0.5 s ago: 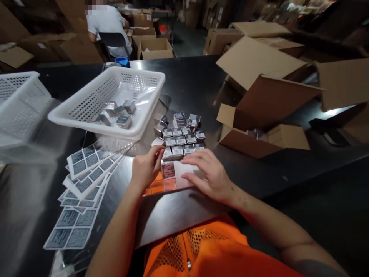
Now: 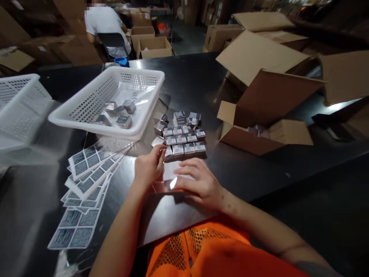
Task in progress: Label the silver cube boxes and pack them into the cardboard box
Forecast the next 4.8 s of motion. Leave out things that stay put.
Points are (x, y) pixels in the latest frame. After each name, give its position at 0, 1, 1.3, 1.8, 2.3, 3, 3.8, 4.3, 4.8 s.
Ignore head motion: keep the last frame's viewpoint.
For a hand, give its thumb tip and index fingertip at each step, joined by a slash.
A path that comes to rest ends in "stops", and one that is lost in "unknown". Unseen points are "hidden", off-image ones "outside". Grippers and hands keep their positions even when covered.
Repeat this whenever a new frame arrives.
white label backing sheet: (176, 177) (191, 205) (191, 205) (191, 205) (191, 205) (191, 205) (186, 193) (180, 197) (173, 202)
silver cube box: (200, 148) (189, 162) (194, 167) (193, 166) (193, 166) (193, 166) (179, 150) (160, 139) (161, 150)
square printed label sticker: hidden (227, 164) (195, 169) (194, 168) (194, 168) (193, 168) (181, 150) (164, 137) hidden
left hand: (162, 151)/(163, 149) (187, 171)/(186, 151) (185, 173)/(188, 154) (186, 174)/(188, 155) (185, 173)/(188, 155) (184, 174)/(188, 155) (178, 161)/(172, 142) (168, 148)/(156, 132) (173, 160)/(166, 139)
right hand: (182, 183)/(179, 184) (220, 166)/(230, 163) (199, 165)/(204, 143) (197, 163)/(208, 146) (197, 163)/(208, 146) (197, 163)/(208, 146) (185, 184)/(182, 176) unknown

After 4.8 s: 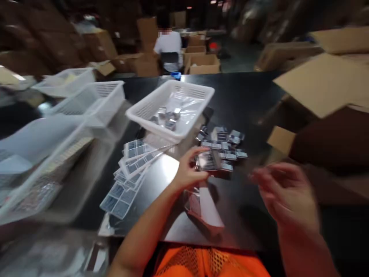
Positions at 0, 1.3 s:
silver cube box: (208, 161) (225, 182)
left hand: (216, 174)/(212, 152) (223, 190)/(226, 168)

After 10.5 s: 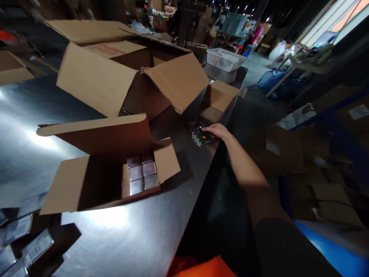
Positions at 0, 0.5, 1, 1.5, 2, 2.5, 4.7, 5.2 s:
right hand: (204, 128)/(206, 130) (210, 124)/(210, 125) (170, 214)/(174, 205) outside outside outside outside outside

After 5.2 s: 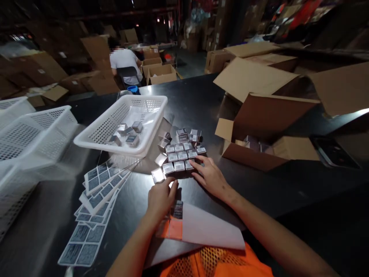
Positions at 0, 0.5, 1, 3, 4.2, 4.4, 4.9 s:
silver cube box: (190, 165) (196, 178) (194, 178) hidden (183, 180) (183, 180) (189, 181)
square printed label sticker: hidden hidden hidden (190, 167) (185, 179) (185, 179) (190, 181)
right hand: (195, 171)/(189, 162) (208, 193)/(201, 181) (185, 210)/(179, 198) (192, 165)/(194, 156) (187, 177)/(192, 158) (186, 177)/(191, 158) (185, 174)/(193, 159)

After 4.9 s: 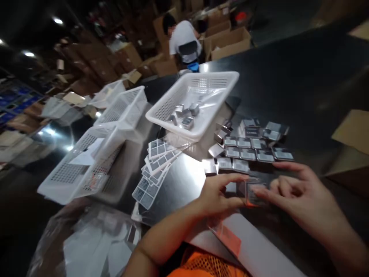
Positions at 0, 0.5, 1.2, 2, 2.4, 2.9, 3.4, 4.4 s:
white label backing sheet: (248, 246) (232, 207) (234, 204) (246, 250) stops
silver cube box: (254, 192) (227, 168) (213, 157) (219, 168) (240, 194) (241, 193) (240, 192) (240, 202)
square printed label sticker: (257, 193) (227, 167) (213, 155) hidden hidden hidden hidden hidden
square printed label sticker: hidden hidden hidden (277, 211) (253, 201) (249, 197) (249, 197) (242, 205)
left hand: (250, 204)/(245, 179) (221, 174)/(215, 156) (218, 166)/(204, 150) (223, 179)/(211, 160) (239, 205)/(235, 179) (242, 205)/(238, 180) (240, 205)/(238, 181) (240, 215)/(235, 188)
right hand: (252, 182)/(268, 166) (236, 212)/(230, 192) (232, 206)/(222, 189) (298, 220)/(304, 219) (262, 197)/(273, 178) (259, 195)/(270, 177) (258, 196)/(270, 179) (254, 209)/(263, 178)

